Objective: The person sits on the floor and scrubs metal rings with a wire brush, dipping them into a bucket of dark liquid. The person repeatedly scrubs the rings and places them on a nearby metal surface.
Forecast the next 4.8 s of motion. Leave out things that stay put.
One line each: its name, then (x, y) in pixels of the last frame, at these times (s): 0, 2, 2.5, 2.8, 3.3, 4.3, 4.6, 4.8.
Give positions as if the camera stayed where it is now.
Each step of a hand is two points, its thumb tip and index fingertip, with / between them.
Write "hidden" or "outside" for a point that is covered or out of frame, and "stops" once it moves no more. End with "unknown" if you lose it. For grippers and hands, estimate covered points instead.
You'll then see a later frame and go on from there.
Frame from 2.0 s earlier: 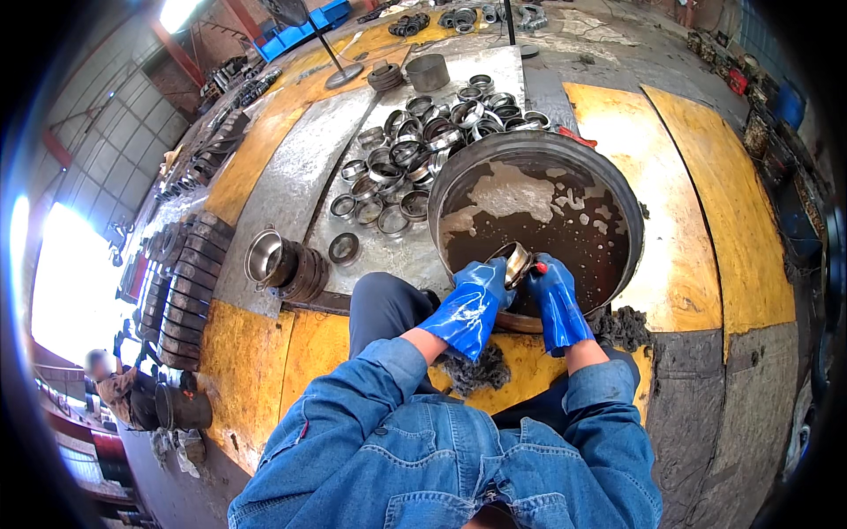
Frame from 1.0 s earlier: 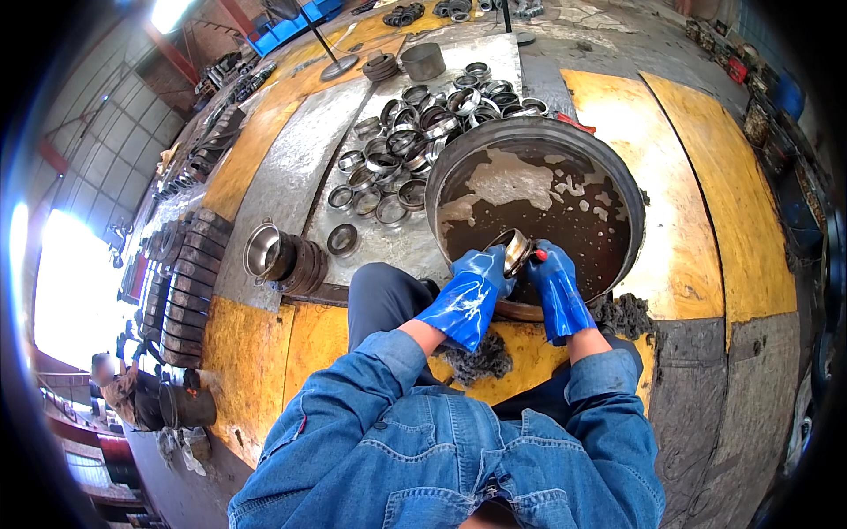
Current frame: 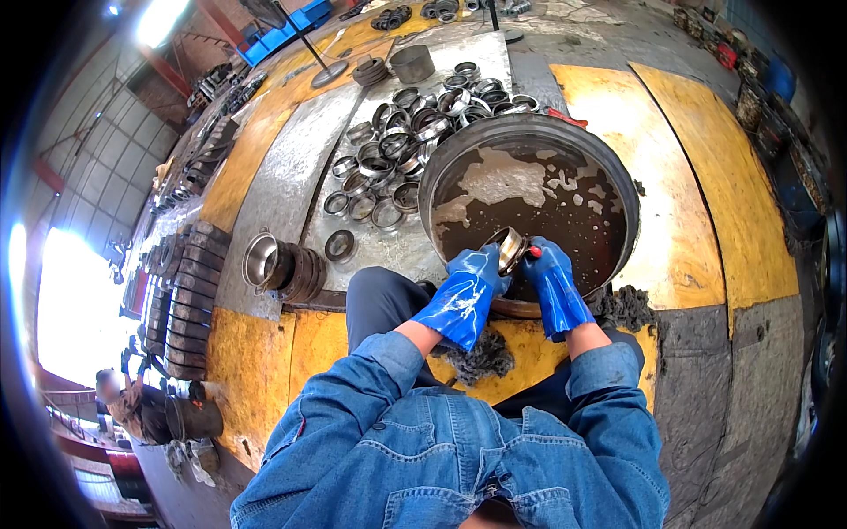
shiny metal ring: (504, 249) (425, 69) hidden hidden hidden hidden hidden hidden
brush with red-tipped black handle: (528, 253) (534, 255) (545, 260) (584, 250) (569, 260) (561, 262) (558, 264) (549, 257)
left hand: (510, 279)/(492, 255) (426, 83)/(406, 50) (505, 249)/(503, 226) (534, 229)/(531, 200) (527, 178)/(531, 150) (501, 179)/(503, 177) (505, 178)/(508, 172) (487, 171)/(488, 159)
right hand: (521, 250)/(528, 249) (525, 254)/(533, 258) (537, 259)/(545, 265) (568, 241)/(571, 246) (556, 248)/(559, 250) (547, 246)/(548, 255) (547, 251)/(548, 262) (539, 249)/(543, 261)

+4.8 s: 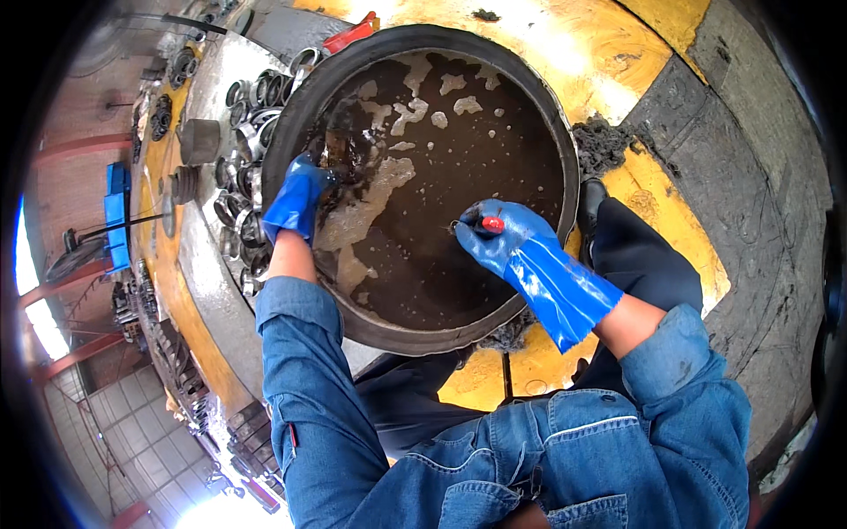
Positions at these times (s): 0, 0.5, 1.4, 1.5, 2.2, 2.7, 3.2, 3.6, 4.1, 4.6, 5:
brush with red-tipped black handle: (478, 225) (471, 202) (461, 188) (442, 213) (474, 173) (449, 228) (456, 197) (452, 181) (463, 174) (474, 181) (438, 206)
greasy metal ring: (336, 156) (383, 239) (425, 259) (423, 263) (431, 260) (427, 264) (428, 262) (428, 258) (425, 259) (429, 250) (419, 255)
left hand: (336, 174)/(325, 160) (361, 244)/(364, 225) (427, 288)/(392, 278) (431, 293)/(403, 280) (421, 286)/(393, 263) (421, 285)/(396, 267) (423, 286)/(397, 274) (424, 284)/(399, 270) (421, 287)/(389, 264) (421, 259)/(398, 242) (419, 278)/(394, 271)
right hand: (459, 231)/(476, 233) (459, 215)/(469, 208) (434, 214)/(449, 205) (414, 245)/(431, 230) (452, 188)/(472, 182) (419, 256)/(426, 241) (431, 218)/(446, 203) (426, 194)/(444, 187) (436, 192)/(457, 192) (465, 189)/(482, 187) (414, 228)/(431, 213)

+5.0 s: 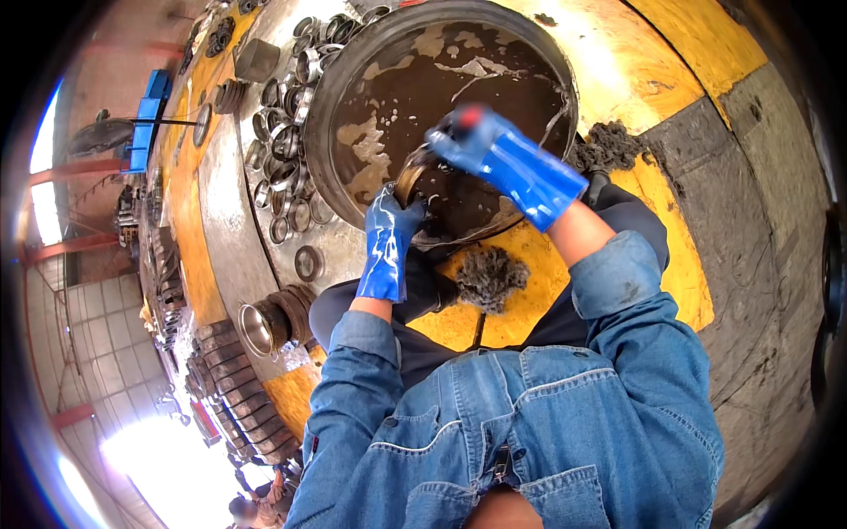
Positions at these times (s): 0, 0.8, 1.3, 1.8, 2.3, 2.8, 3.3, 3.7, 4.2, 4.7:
brush with red-tipped black handle: (454, 131) (419, 135) (486, 129) (419, 147) (451, 111) (483, 113) (479, 97) (449, 115) (423, 129) (486, 130)
greasy metal ring: (427, 180) (430, 186) (434, 182) (424, 188) (426, 190) (446, 172) (426, 180) (422, 187) (420, 186) (429, 179)
left hand: (422, 198)/(401, 191) (423, 202)/(398, 192) (427, 198)/(399, 188) (426, 199)/(405, 189) (423, 200)/(401, 188) (438, 176)/(420, 151) (415, 200)/(390, 186) (422, 205)/(399, 195) (420, 203)/(397, 192) (421, 197)/(406, 191)
right hand: (430, 141)/(447, 138) (395, 147)/(410, 141) (470, 135)/(490, 136) (402, 150)/(425, 153) (426, 120)/(448, 134) (460, 115)/(479, 129) (448, 107)/(463, 127) (435, 122)/(451, 153) (411, 132)/(429, 142) (472, 131)/(489, 140)

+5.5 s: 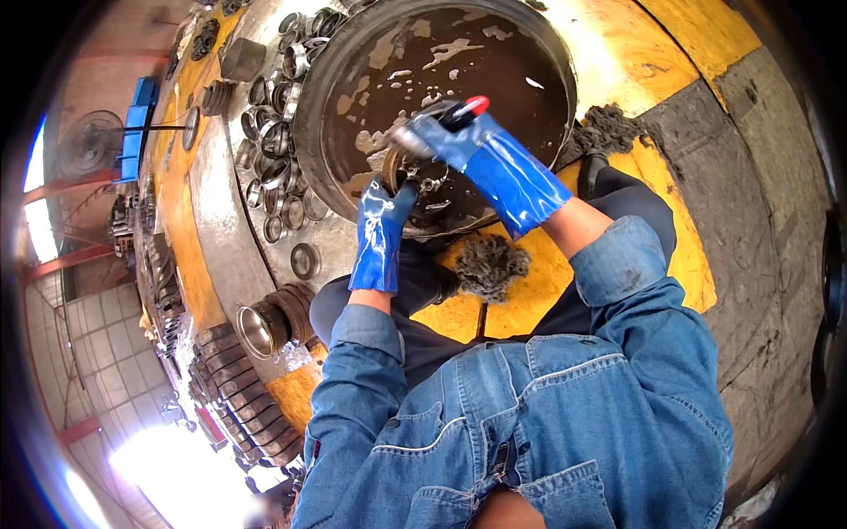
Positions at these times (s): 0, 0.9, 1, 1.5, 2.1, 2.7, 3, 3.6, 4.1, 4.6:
brush with red-tipped black handle: (443, 123) (483, 120) (487, 123) (433, 195) (444, 158) (456, 169) (453, 184) (449, 188) (468, 169) (462, 152)
left hand: (410, 183)/(399, 179) (412, 181)/(399, 178) (411, 178)/(398, 177) (379, 168)/(375, 178) (408, 166)/(396, 168) (419, 167)/(404, 164) (420, 167)/(403, 167) (407, 165)/(395, 159) stops
right hand: (414, 134)/(411, 125) (463, 117)/(474, 131) (468, 121)/(481, 133) (414, 201)/(407, 193) (428, 178)/(440, 186) (448, 158)/(434, 145) (455, 196)/(455, 178) (447, 191)/(451, 180) (444, 162)/(440, 151) (432, 152)/(433, 158)

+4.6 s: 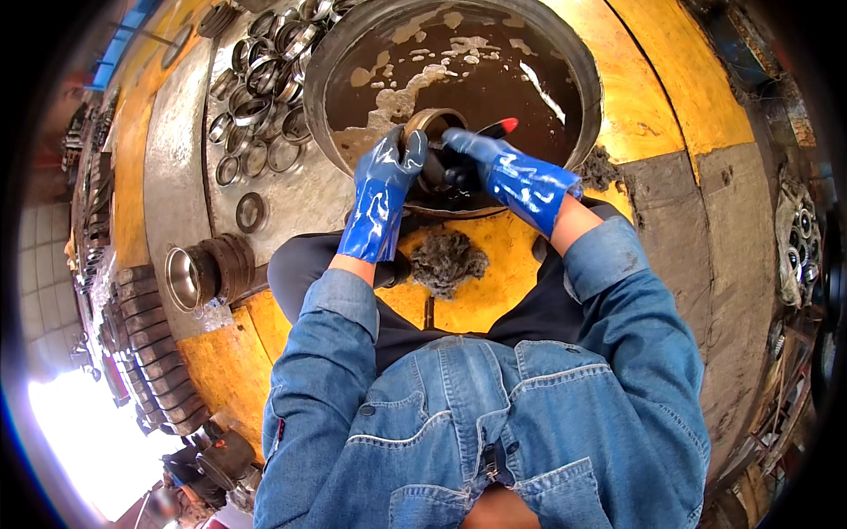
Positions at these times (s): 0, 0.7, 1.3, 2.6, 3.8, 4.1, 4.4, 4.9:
brush with red-tipped black handle: (474, 142) (461, 158) (470, 138) (448, 147) (496, 103) (508, 87) (450, 122) (428, 116)
greasy metal ring: (435, 143) (428, 146) (432, 144) (426, 143) (461, 143) (427, 148) (412, 155) (409, 156)
left hand: (420, 134)/(401, 127) (411, 138)/(391, 130) (411, 135)/(396, 129) (411, 138)/(396, 133) (458, 145)/(452, 114) (417, 156)/(403, 128) (417, 165)/(399, 143) (416, 171)/(396, 145)
right hand: (447, 131)/(441, 138) (452, 148)/(453, 141) (456, 122)/(444, 131) (446, 146)/(452, 138) (482, 106)/(490, 113) (487, 84)/(496, 97) (435, 118)/(443, 112) (414, 118)/(428, 111)

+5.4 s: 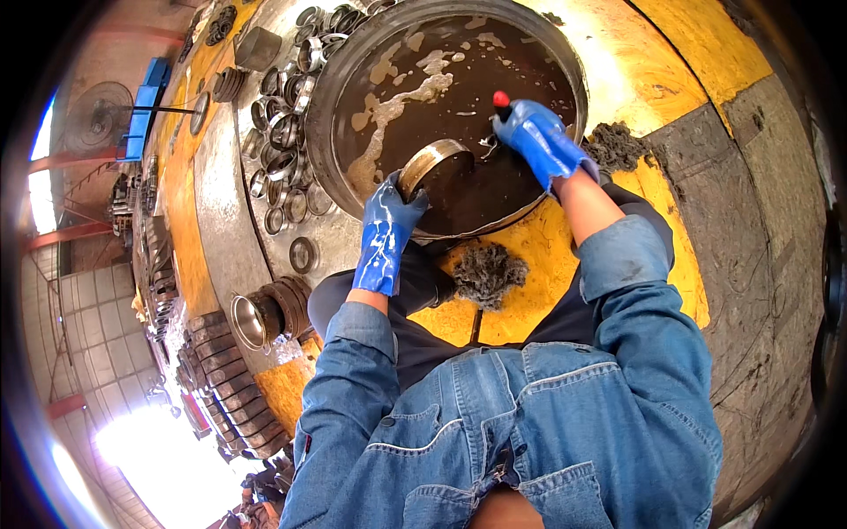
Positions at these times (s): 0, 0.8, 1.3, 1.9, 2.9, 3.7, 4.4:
brush with red-tipped black handle: (502, 116) (443, 112) (480, 122) (407, 151) (476, 119) (438, 190) (460, 149)
greasy metal ring: (435, 173) (427, 179) (454, 173) (411, 191) (425, 174) stops
left hand: (426, 192)/(406, 174) (420, 198)/(400, 178) (446, 167)/(429, 142) (419, 198)/(397, 177) (425, 192)/(407, 182) (413, 171)/(398, 163) (412, 164)/(401, 161)
right hand: (493, 120)/(511, 120) (436, 131)/(446, 128) (471, 127)/(479, 129) (391, 157)/(410, 149) (450, 122)/(457, 123) (433, 178)/(432, 171) (447, 144)/(443, 163)

